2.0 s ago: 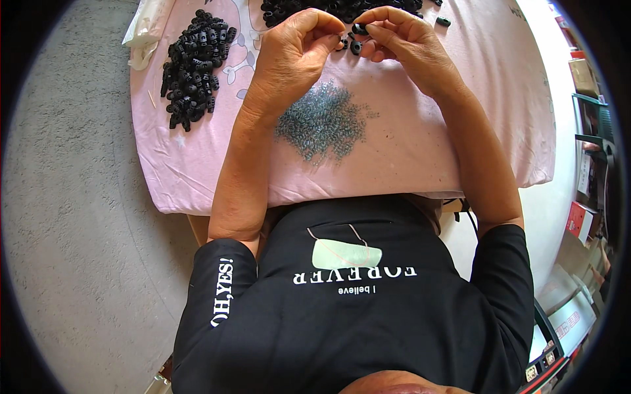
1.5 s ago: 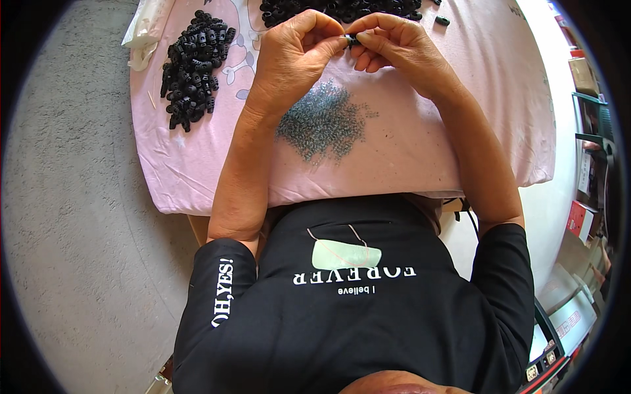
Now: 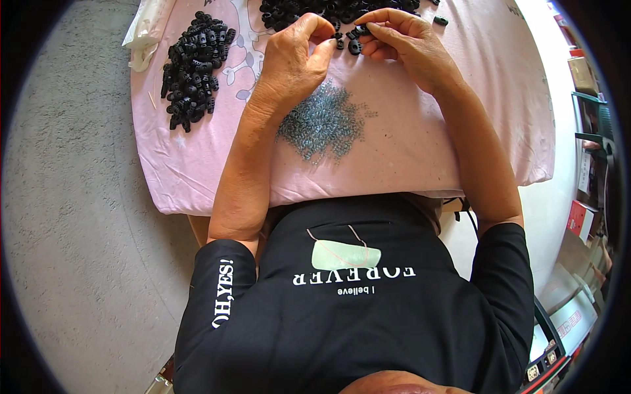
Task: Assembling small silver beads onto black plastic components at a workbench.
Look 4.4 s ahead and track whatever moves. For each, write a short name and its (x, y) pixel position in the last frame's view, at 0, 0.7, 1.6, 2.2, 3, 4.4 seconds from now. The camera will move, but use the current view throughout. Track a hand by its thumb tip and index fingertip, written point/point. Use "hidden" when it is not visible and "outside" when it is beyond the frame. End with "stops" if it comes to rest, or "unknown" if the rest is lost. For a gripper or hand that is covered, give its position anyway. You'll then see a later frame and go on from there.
black oval plastic housing: (362, 30) (358, 34) (357, 34) (354, 36) stops
left hand: (333, 43)/(330, 34) (342, 40)/(340, 31) (344, 41)/(343, 30) (339, 31)/(343, 34) (343, 37)/(344, 57) (339, 35)/(339, 51)
right hand: (374, 25)/(358, 23) (370, 27)/(353, 25) (369, 27)/(353, 27) (367, 30)/(349, 27) (363, 35)/(347, 32) unknown

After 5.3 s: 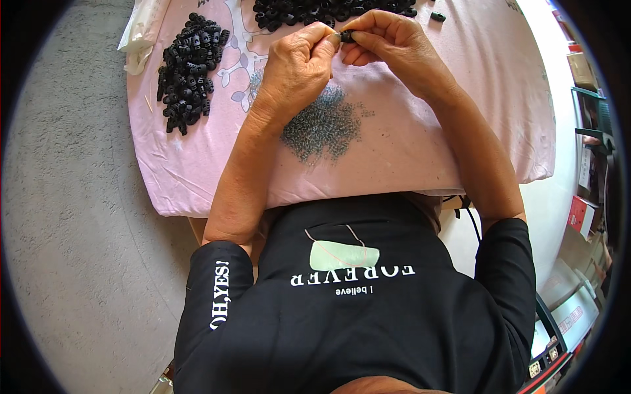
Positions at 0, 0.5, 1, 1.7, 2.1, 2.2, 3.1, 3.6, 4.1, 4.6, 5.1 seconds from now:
black oval plastic housing: (347, 36) (348, 34) (352, 32) (354, 35) (354, 29) (355, 30) (353, 34) (222, 18) (225, 35) (227, 49) (227, 49)
left hand: (336, 38)/(337, 48) (335, 35)/(335, 46) (344, 40)/(344, 52) (363, 57)/(357, 25) (366, 54)/(358, 16) (366, 54)/(358, 17) (365, 49)/(355, 23) (236, 20)/(220, 13) (239, 21)/(230, 11) (332, 40)/(340, 32) (347, 57)/(346, 38)
right hand: (354, 34)/(341, 32) (355, 33)/(343, 29) (363, 29)/(344, 24) (367, 26)/(349, 22) (370, 25)/(336, 26) (370, 25)/(336, 26) (374, 26)/(345, 35) (391, 2)/(373, 4) (376, 36)/(375, 30) (374, 30)/(371, 19) (379, 20)/(376, 13)

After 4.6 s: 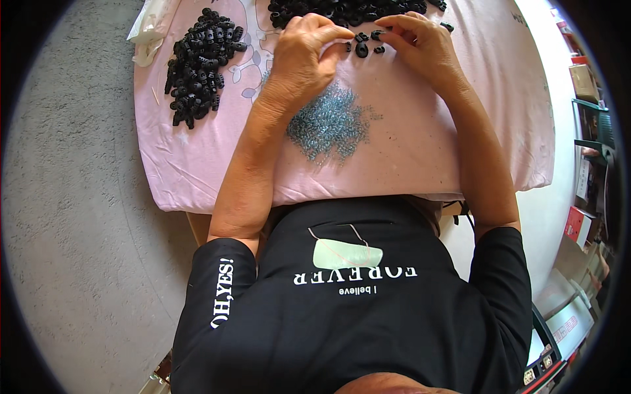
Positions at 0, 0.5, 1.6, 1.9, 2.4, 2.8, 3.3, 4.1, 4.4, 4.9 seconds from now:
black oval plastic housing: (362, 49) (362, 53) (371, 41) (378, 32) (373, 36) (372, 36) (370, 38) (367, 41) (364, 44) (370, 36)
small silver bead: hidden hidden hidden hidden hidden hidden (341, 64) (348, 42) (359, 46) hidden
left hand: (343, 44)/(351, 37) (357, 61)/(357, 43) (358, 49)/(359, 32) (335, 42)/(339, 36) (334, 77)/(334, 73) (327, 64)/(327, 59) (336, 62)/(336, 60) (345, 47)/(343, 40) (355, 54)/(352, 45) (354, 43)/(347, 40)
right hand: (383, 36)/(381, 26) (389, 27)/(386, 20) (375, 38)/(368, 33) (385, 30)/(372, 21) (380, 34)/(370, 29) (379, 33)/(369, 31) unknown

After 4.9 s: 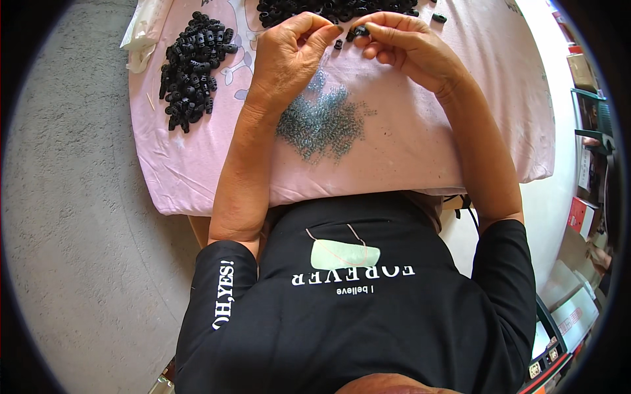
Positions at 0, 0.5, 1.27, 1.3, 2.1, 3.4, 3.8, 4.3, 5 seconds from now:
black oval plastic housing: (361, 31) (369, 16) (359, 31) (358, 31) (356, 31) (349, 39) stops
small black plastic plunger: (338, 44) (340, 41) (348, 32) (348, 32) (349, 32) hidden hidden hidden hidden
right hand: (373, 25)/(356, 26) (382, 14)/(368, 13) (372, 27)/(355, 24) (371, 27)/(354, 25) (369, 28)/(352, 25) (355, 37)/(342, 34) (356, 35)/(341, 35) (355, 36)/(340, 34) (353, 40)/(339, 33)

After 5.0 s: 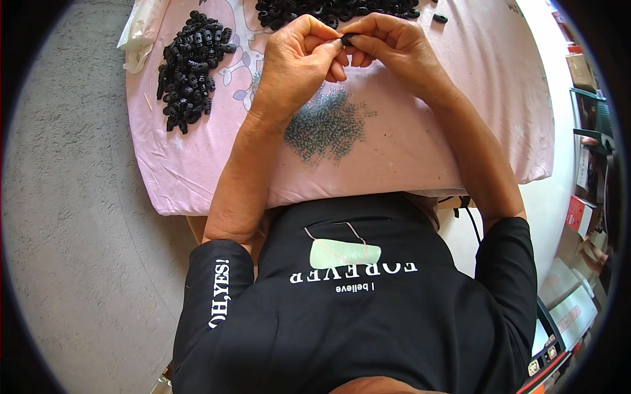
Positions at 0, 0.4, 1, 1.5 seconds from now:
left hand: (339, 42)/(341, 42) (350, 44)/(343, 25) (366, 68)/(355, 34) (375, 63)/(360, 28)
right hand: (353, 40)/(339, 33) (364, 30)/(344, 27) (359, 33)/(340, 23) (365, 25)/(341, 14)

